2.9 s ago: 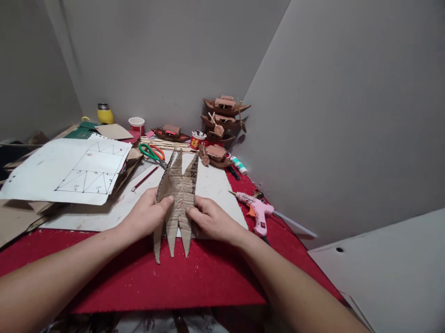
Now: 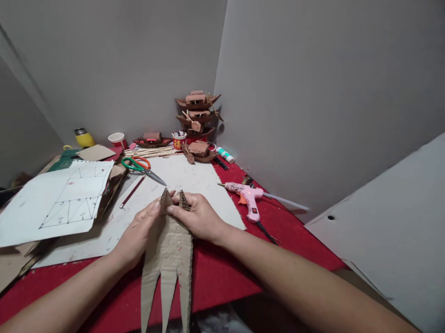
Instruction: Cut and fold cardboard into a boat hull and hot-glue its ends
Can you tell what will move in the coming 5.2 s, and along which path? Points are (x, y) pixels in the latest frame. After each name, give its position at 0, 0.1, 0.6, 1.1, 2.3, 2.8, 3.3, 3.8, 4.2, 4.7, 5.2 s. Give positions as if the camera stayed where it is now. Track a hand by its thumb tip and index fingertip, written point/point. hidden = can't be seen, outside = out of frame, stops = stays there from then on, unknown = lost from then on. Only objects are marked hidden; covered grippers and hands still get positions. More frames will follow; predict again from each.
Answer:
pronged cardboard hull cutout: (170, 250) (170, 249) (170, 248) (166, 251) (167, 262) (170, 262) (339, 194) (181, 253) (166, 248) (163, 250) (162, 248)
pink hot glue gun: (249, 195) (249, 195) (249, 195) (249, 195) (249, 195) (249, 195) (249, 195) (249, 195) (249, 195) (244, 191) (260, 174)
left hand: (163, 202)/(174, 195) (162, 202)/(173, 195) (161, 202)/(172, 194) (161, 206)/(169, 198) (171, 212)/(179, 195) (160, 205)/(180, 196) (175, 221)/(197, 226) unknown
right hand: (167, 209)/(160, 212) (168, 208)/(160, 211) (168, 208)/(164, 213) (170, 202)/(166, 217) (166, 202)/(166, 222) (178, 192)/(169, 212) (225, 155)/(235, 174) (178, 193)/(189, 209) (237, 179)/(247, 190) (247, 199)/(249, 183) (249, 192)/(254, 179)

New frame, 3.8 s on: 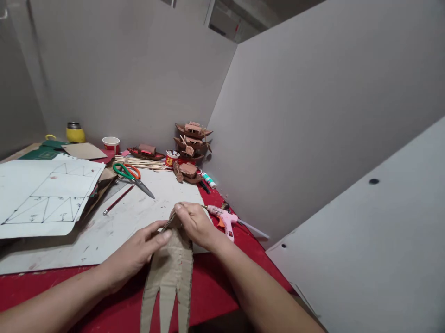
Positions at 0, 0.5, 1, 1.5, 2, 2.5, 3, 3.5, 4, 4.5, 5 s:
pronged cardboard hull cutout: (170, 265) (153, 260) (152, 262) (151, 261) (149, 258) (112, 248) (140, 256) (164, 263) stops
pink hot glue gun: (225, 218) (225, 218) (224, 215) (241, 202) (235, 206) (215, 203) (222, 219) stops
right hand: (174, 206)/(181, 223) (223, 203)/(229, 214) (227, 223)/(229, 208) (233, 215)/(237, 206) (217, 216)/(215, 219) (210, 207)/(195, 211) (220, 224)/(192, 216) (221, 222)/(203, 235) (224, 226)/(204, 237) (222, 223)/(205, 235) (219, 223)/(207, 237)

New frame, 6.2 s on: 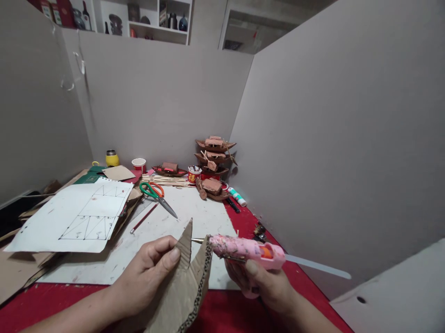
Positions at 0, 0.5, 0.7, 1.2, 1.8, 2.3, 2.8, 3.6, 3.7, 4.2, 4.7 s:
pronged cardboard hull cutout: (177, 298) (165, 277) (167, 269) (185, 281) (185, 281) (185, 281) (185, 281) (172, 269) (173, 268) (175, 303) (167, 311)
pink hot glue gun: (250, 252) (250, 238) (246, 238) (225, 247) (226, 248) (225, 245) (235, 238) (242, 241) (253, 240) (257, 250) (256, 251)
left hand: (181, 251)/(184, 268) (171, 231)/(169, 244) (167, 233)/(171, 230) (199, 298)/(218, 278) outside/(277, 332) (252, 322)/(278, 306) (189, 246)/(194, 233) (172, 234)/(169, 241) (173, 231)/(172, 236) (182, 246)/(178, 265) (182, 247)/(177, 270)
right hand: (247, 263)/(247, 287) (228, 243)/(219, 237) (222, 240)/(214, 226) (213, 248)/(220, 250) (221, 247)/(226, 253) (220, 249)/(225, 254) (217, 245)/(211, 230) (222, 246)/(224, 259) (231, 240)/(229, 253) (241, 264)/(231, 270) (241, 266)/(237, 280)

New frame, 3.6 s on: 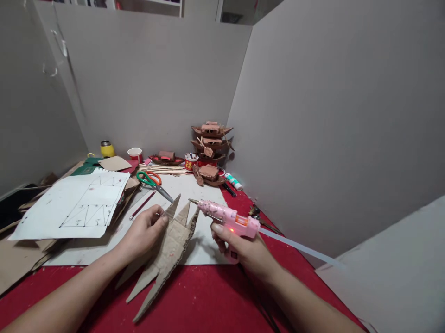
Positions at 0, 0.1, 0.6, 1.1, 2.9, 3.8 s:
pronged cardboard hull cutout: (168, 248) (169, 246) (169, 274) (162, 281) (148, 280) (148, 280)
pink hot glue gun: (235, 220) (244, 218) (248, 227) (248, 228) hidden (246, 237)
left hand: (169, 218)/(166, 225) (169, 214)/(168, 220) (177, 227)/(174, 244) (177, 228)/(173, 248) (173, 224)/(169, 244) (173, 224)/(168, 244)
right hand: (215, 226)/(218, 237) (224, 219)/(223, 232) (232, 239)/(224, 246) (233, 241)/(229, 254) unknown

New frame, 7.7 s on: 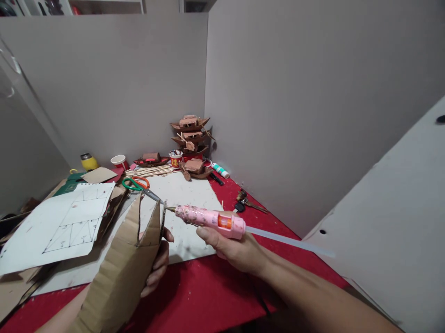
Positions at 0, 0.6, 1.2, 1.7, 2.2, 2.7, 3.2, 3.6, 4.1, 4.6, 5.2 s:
pronged cardboard hull cutout: (124, 270) (122, 269) (121, 269) (121, 270) (121, 269) (121, 269) (120, 268) (120, 267) (118, 267) (131, 263) (159, 261)
pink hot glue gun: (214, 220) (215, 225) (216, 229) (216, 231) (216, 233) (216, 236) (216, 239) (217, 242) (216, 241) (204, 218) (201, 215)
left hand: (152, 233)/(169, 241) (153, 232)/(170, 239) (151, 232)/(167, 241) (149, 234)/(158, 241) (151, 233)/(159, 249) (155, 239)/(158, 251) (150, 229)/(161, 237) (152, 232)/(162, 238) (153, 230)/(159, 241) (146, 215)/(152, 220) (145, 225)/(148, 229)
right hand: (197, 231)/(180, 215) (197, 240)/(177, 220) (198, 243)/(177, 226) (198, 245)/(180, 235) (199, 248)/(176, 231) (198, 253)/(174, 236) (198, 257)/(179, 247) (199, 259)/(185, 258) (198, 258)/(183, 255) (192, 228)/(188, 222) (202, 211)/(200, 202)

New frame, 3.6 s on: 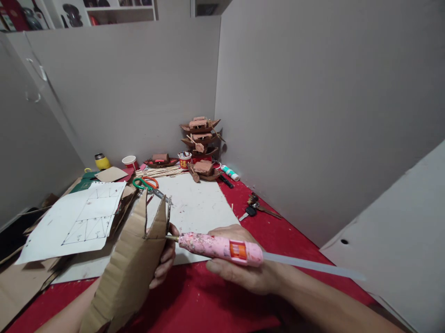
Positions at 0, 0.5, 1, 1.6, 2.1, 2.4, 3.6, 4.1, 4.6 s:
pronged cardboard hull cutout: (130, 265) (128, 265) (141, 262) (167, 262) (175, 276) (177, 279) (181, 280) stops
pink hot glue gun: (225, 248) (224, 247) (212, 221) (209, 218) stops
left hand: (161, 233)/(170, 240) (162, 231)/(168, 242) (155, 217)/(161, 221) (154, 226)/(156, 229) (167, 236)/(167, 243) (171, 238)/(171, 244) (177, 239)/(176, 242) (174, 235)/(175, 236) (176, 233)/(177, 240)
right hand: (207, 265)/(193, 262) (207, 264)/(191, 258) (200, 232)/(196, 225) (211, 215)/(209, 206) (178, 231)/(180, 235) (184, 237)/(186, 246) (184, 237)/(189, 248) (184, 240)/(190, 251) (184, 240)/(192, 250)

